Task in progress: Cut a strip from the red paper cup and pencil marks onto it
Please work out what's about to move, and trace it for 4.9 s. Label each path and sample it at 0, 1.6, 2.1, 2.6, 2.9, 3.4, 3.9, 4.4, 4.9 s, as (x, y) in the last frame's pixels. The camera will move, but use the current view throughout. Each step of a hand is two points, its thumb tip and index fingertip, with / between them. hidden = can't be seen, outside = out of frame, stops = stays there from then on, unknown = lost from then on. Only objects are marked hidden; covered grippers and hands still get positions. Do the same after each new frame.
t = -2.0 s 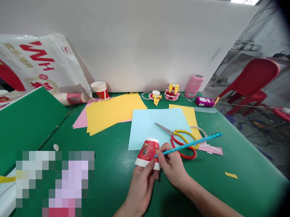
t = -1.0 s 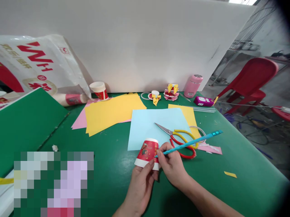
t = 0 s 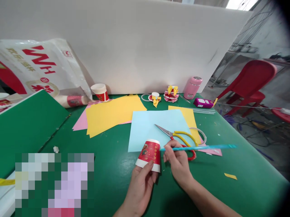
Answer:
long turquoise pencil: (197, 148) (188, 149) (189, 151) (191, 152) (190, 152) (190, 151) stops
right hand: (168, 146)/(166, 150) (158, 152)/(155, 157) (158, 156)/(158, 160) stops

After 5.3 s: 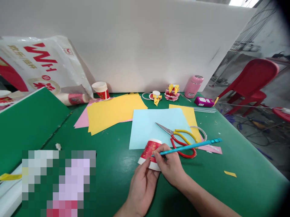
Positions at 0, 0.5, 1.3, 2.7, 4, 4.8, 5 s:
long turquoise pencil: (187, 148) (189, 146) (187, 146) (189, 172) (190, 151) (191, 149) (190, 149)
right hand: (156, 152)/(157, 158) (157, 152)/(159, 158) (157, 152)/(158, 157) (171, 141)/(168, 132) (158, 154)/(158, 158) stops

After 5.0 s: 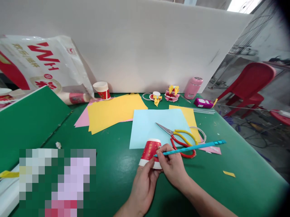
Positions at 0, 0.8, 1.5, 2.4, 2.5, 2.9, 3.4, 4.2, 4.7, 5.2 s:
red paper cup with white edges: (152, 153) (152, 153) (151, 153) (151, 153) (151, 153) (151, 153) (151, 153) (152, 153) (160, 159) (155, 156)
long turquoise pencil: (190, 148) (190, 148) (189, 148) (189, 147) (189, 147) (188, 148) (190, 147) (193, 145) (190, 173) (197, 170)
left hand: (154, 157)/(157, 153) (154, 158)/(157, 154) (154, 157)/(158, 153) (153, 157)/(157, 153) (154, 157)/(157, 153) (154, 157)/(157, 152) (153, 157)/(156, 152) (152, 156)/(155, 153) (155, 162)/(158, 147) (156, 158)/(156, 150)
right hand: (158, 153)/(159, 158) (158, 152)/(160, 158) (157, 152)/(159, 157) (158, 152)/(160, 158) (158, 152)/(159, 158) (157, 152)/(158, 157) (159, 152)/(161, 157) (165, 147)/(166, 152) (169, 142)/(166, 137) (175, 140)/(171, 132)

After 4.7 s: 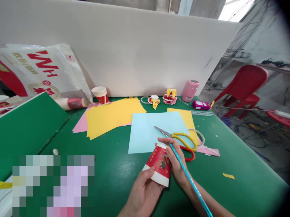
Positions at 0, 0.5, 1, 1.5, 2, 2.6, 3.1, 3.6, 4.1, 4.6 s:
red paper cup with white edges: (159, 164) (155, 161) (153, 158) stops
long turquoise pencil: (189, 177) (196, 174) (192, 152) (190, 152) (190, 154) (189, 154) (190, 151) (188, 151) (186, 154) (187, 151)
left hand: (154, 167)/(158, 151) (155, 163)/(155, 154) (156, 162)/(157, 153) (156, 164)/(157, 157) (156, 164)/(157, 156) (156, 164)/(159, 158) (154, 162)/(158, 155) (154, 162)/(157, 154) (153, 162)/(157, 155) (154, 162)/(159, 159)
right hand: (168, 146)/(164, 141) (174, 144)/(170, 135) (161, 154)/(158, 155) (159, 156)/(158, 159) (159, 158)/(157, 162) (157, 158)/(156, 161) (159, 156)/(159, 162) (157, 156)/(157, 161) (155, 158)/(154, 160) (156, 156)/(158, 161)

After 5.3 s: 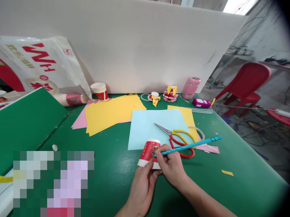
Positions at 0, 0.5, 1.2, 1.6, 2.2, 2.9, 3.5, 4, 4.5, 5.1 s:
red paper cup with white edges: (150, 154) (151, 153) (150, 153) (150, 153) (150, 153) (150, 153) (151, 153) (158, 158) (151, 153) (151, 153)
long turquoise pencil: (187, 146) (186, 147) (187, 146) (184, 147) (189, 145) (186, 147) (199, 147) (188, 172) (207, 166) (186, 147)
left hand: (153, 159)/(158, 156) (152, 158)/(158, 155) (152, 158)/(157, 151) (152, 158)/(156, 150) (152, 158)/(155, 151) (152, 158)/(156, 151) (150, 155)/(154, 153) (152, 160)/(155, 148) (151, 156)/(153, 154) (154, 158)/(154, 152)
right hand: (157, 152)/(158, 158) (155, 152)/(156, 157) (157, 151)/(158, 157) (154, 153)/(154, 157) (159, 151)/(160, 158) (155, 152)/(156, 157) (168, 143)/(166, 146) (167, 143)/(164, 141) (179, 138)/(172, 132) (157, 150)/(157, 153)

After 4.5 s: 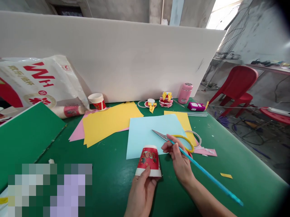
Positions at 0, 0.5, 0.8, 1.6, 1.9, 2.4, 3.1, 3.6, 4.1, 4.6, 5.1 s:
long turquoise pencil: (203, 171) (182, 152) (182, 153) (183, 156) (184, 154) (181, 153) stops
right hand: (175, 144)/(168, 138) (155, 158)/(155, 160) (155, 160)/(156, 164) (153, 161)/(154, 165) (154, 161)/(156, 165) stops

